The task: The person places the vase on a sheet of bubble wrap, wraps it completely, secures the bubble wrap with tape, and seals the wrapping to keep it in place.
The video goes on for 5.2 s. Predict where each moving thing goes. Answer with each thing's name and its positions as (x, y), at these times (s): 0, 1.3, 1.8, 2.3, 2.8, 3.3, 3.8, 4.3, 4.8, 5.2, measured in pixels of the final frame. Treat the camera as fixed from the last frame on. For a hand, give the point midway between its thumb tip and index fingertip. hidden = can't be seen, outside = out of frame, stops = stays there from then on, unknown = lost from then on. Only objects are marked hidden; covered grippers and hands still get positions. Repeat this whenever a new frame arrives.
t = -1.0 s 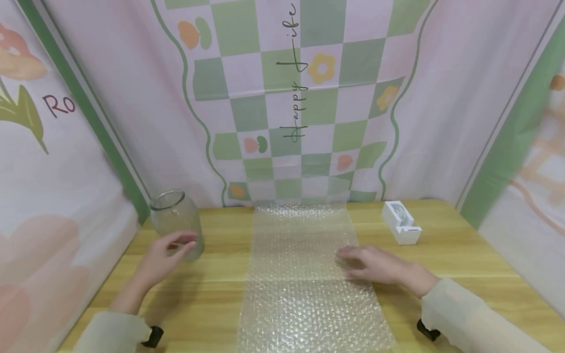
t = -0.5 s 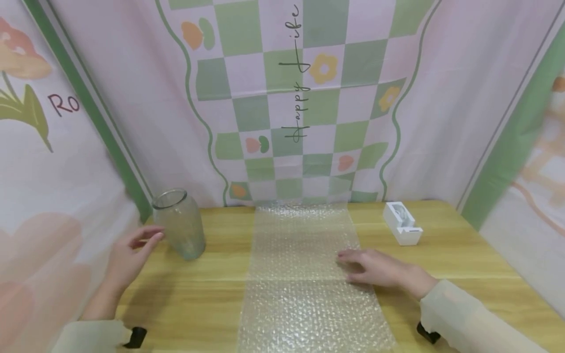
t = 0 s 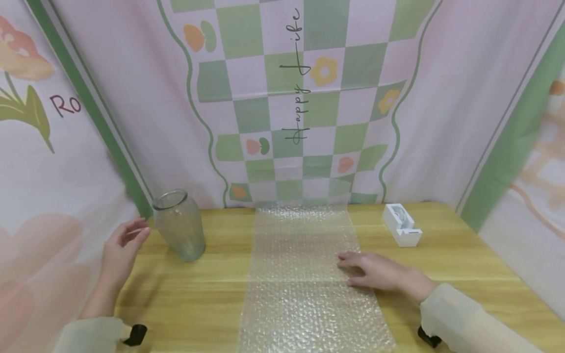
clear ribbed glass vase: (181, 226) (181, 226) (182, 225) (182, 225) (185, 224) (186, 224) (190, 224) (195, 226) (216, 233) (227, 236)
left hand: (159, 223) (180, 214) (183, 217) (184, 217) (188, 215) (190, 214) (197, 213) (207, 215) (230, 227) (241, 231)

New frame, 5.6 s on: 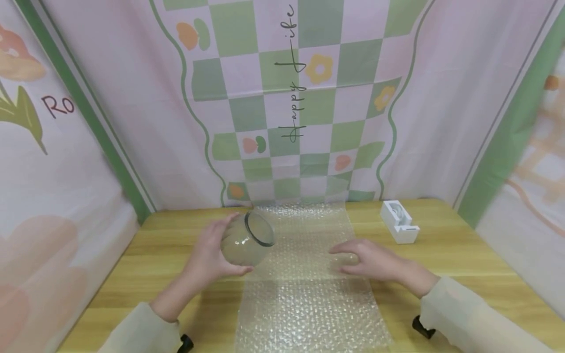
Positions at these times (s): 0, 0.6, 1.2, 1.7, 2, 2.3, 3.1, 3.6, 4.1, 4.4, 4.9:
clear ribbed glass vase: (241, 244) (266, 260) (277, 269) (283, 270) (286, 266) (296, 269) (310, 288) (319, 298) (323, 305) (323, 309) (325, 315)
left hand: (257, 241) (281, 259) (300, 270) (307, 271) (306, 267) (298, 266) (298, 289) (307, 298) (310, 305) (309, 307) (312, 311)
right hand: (346, 260) (326, 258) (315, 262) (317, 262) (328, 259) (337, 261) (358, 277) (367, 286) (370, 294) (369, 298) (370, 304)

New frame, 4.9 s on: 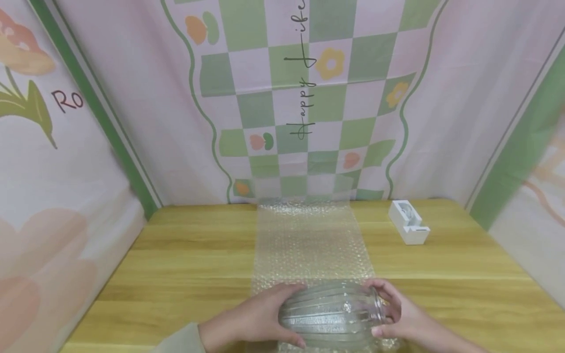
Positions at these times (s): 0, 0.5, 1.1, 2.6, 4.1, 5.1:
left hand: (318, 311) (315, 308) (318, 309) (310, 313) (313, 339) (302, 321)
right hand: (378, 306) (377, 306) (379, 309) (381, 310) outside outside

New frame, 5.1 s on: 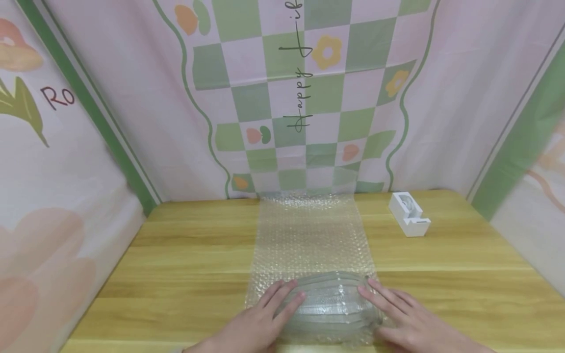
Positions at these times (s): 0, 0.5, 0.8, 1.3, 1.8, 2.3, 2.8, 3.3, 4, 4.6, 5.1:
clear ribbed glass vase: (327, 307) (326, 305) (326, 303) (325, 300) (323, 298) (322, 294) (322, 292) (322, 291) (324, 288) (325, 283) (325, 278)
bubble wrap sheet: (313, 268) (312, 267) (313, 266) (312, 265) (312, 264) (313, 262) (312, 261) (313, 260) (312, 258) (313, 255) (312, 252)
left hand: (302, 315) (299, 310) (304, 312) (306, 306) (304, 301) (303, 297) (303, 294) (303, 292) (305, 286) (305, 278) (308, 272)
right hand: (390, 348) (391, 332) (393, 328) (392, 323) (386, 320) (388, 313) (385, 308) (377, 289) (378, 283) (378, 278) (376, 270)

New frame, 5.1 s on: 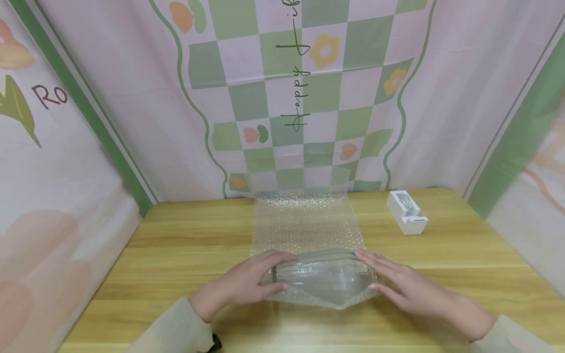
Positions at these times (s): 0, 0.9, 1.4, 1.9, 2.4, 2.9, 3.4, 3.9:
clear ribbed glass vase: (323, 277) (320, 271) (319, 270) (318, 267) (318, 266) (318, 266) (317, 264) (314, 260)
left hand: (307, 271) (303, 270) (304, 279) (301, 282) (299, 279) (301, 276) (299, 273) (298, 268)
right hand: (374, 269) (369, 260) (369, 257) (364, 252) (362, 249) (366, 248) (370, 289) (369, 275)

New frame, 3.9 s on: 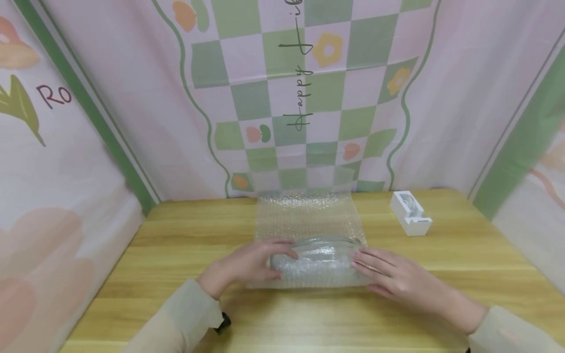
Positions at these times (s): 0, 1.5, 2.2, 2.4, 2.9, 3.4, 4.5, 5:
clear ribbed glass vase: (316, 261) (316, 255) (317, 252) (317, 251) (317, 249) (316, 246) (318, 242) (318, 241)
bubble wrap sheet: (312, 241) (309, 239) (307, 236) (306, 236) (307, 234) stops
left hand: (300, 269) (303, 257) (307, 247) (307, 242) (304, 239) (303, 248) (298, 239) (299, 241)
right hand: (372, 276) (361, 257) (363, 253) (363, 250) (363, 247) (359, 244) (356, 241) (357, 238)

